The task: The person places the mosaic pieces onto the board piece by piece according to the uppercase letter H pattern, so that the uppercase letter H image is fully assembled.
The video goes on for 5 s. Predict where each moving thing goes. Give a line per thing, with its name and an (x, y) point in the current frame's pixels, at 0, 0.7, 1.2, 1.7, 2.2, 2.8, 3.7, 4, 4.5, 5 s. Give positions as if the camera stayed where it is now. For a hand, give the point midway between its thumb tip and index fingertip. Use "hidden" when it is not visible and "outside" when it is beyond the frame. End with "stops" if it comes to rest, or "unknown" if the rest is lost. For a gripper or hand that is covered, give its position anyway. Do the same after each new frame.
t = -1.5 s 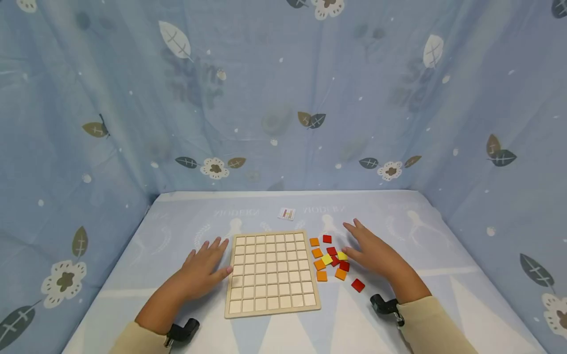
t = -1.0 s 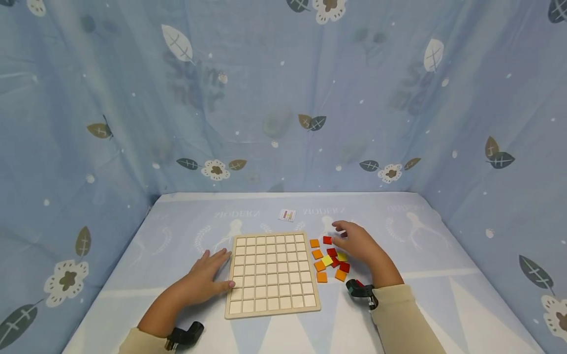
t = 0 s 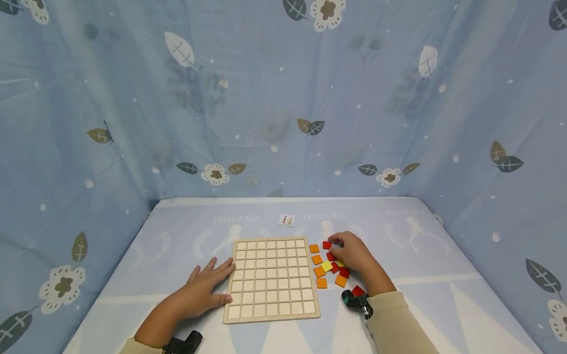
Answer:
red square mosaic tile: (327, 245) (327, 245) (327, 245) (305, 243) (274, 244) (260, 251) stops
right hand: (326, 246) (327, 247) (327, 243) (306, 241) (274, 242) (260, 248) (260, 250) (259, 249) (268, 246) (314, 245)

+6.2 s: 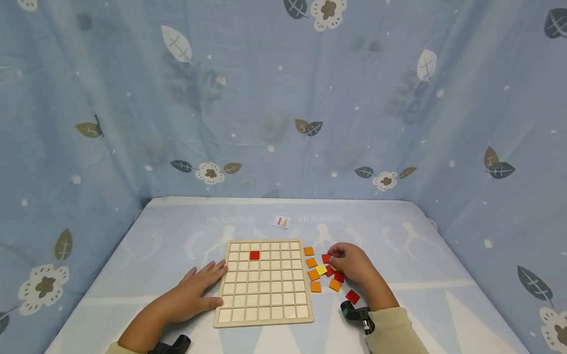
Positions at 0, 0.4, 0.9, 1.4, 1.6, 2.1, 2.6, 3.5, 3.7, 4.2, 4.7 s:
red square mosaic tile: (326, 259) (328, 258) (327, 256) (319, 251) (307, 251) (278, 253) (262, 255) (254, 264) stops
right hand: (326, 259) (328, 257) (329, 254) (319, 249) (308, 249) (279, 250) (262, 254) (254, 261) (255, 261) (255, 261) (258, 258)

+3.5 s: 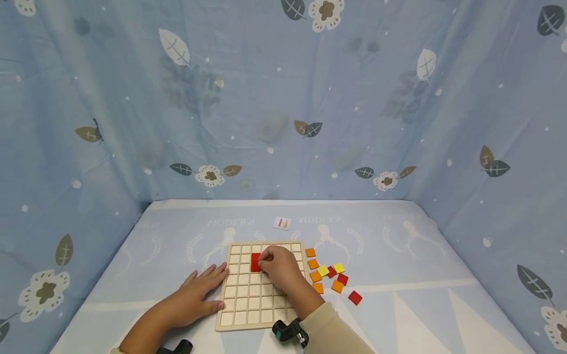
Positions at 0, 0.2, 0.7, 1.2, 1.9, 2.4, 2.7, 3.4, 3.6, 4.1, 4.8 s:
red square mosaic tile: (331, 271) (331, 271) (331, 271) (331, 271) (331, 271) (331, 272) (331, 272) (333, 269) (333, 265) (322, 261) (280, 266)
right hand: (255, 264) (256, 264) (256, 264) (260, 261) (324, 259) (326, 271) (328, 272) (333, 266) (334, 262) (322, 258) (280, 263)

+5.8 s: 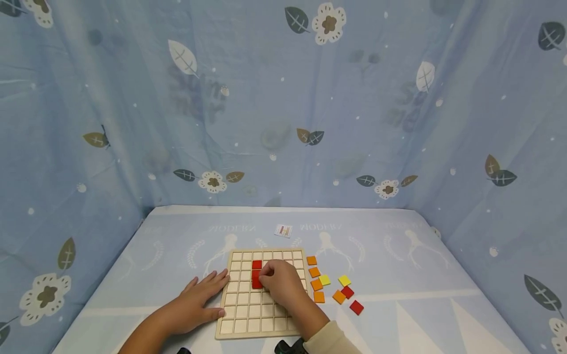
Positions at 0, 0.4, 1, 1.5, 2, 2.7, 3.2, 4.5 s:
right hand: (256, 279) (255, 282) (255, 283) (255, 282) (270, 276) (338, 285) (345, 294) (348, 293)

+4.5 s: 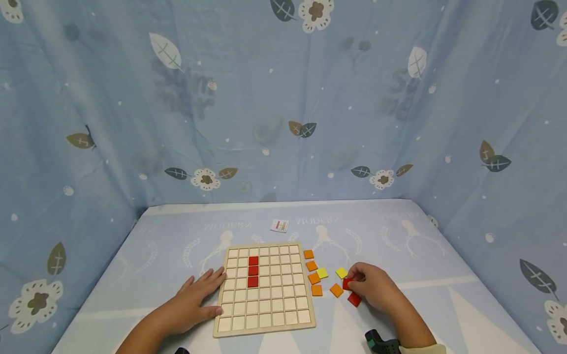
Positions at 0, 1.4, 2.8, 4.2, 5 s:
red square mosaic tile: (347, 284) (277, 274) (253, 294) stops
right hand: (346, 285) (278, 272) (253, 291) (272, 280) (344, 289)

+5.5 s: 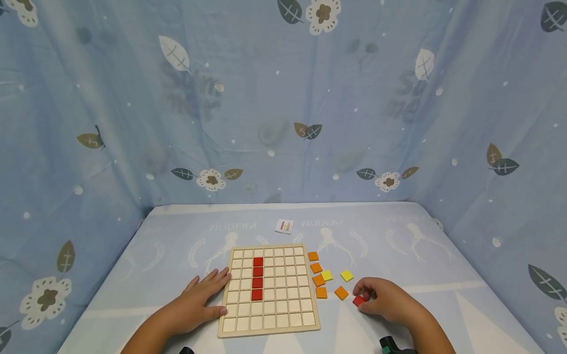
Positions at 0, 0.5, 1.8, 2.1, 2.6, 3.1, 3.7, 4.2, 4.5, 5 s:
red square mosaic tile: (359, 301) (361, 302) (288, 258) (274, 255) (265, 262) (254, 290) (258, 307) (257, 307) (256, 310) (255, 312)
right hand: (354, 304) (359, 300) (287, 256) (274, 252) (265, 261) (255, 288) (257, 305) (259, 304) (258, 308) (253, 315)

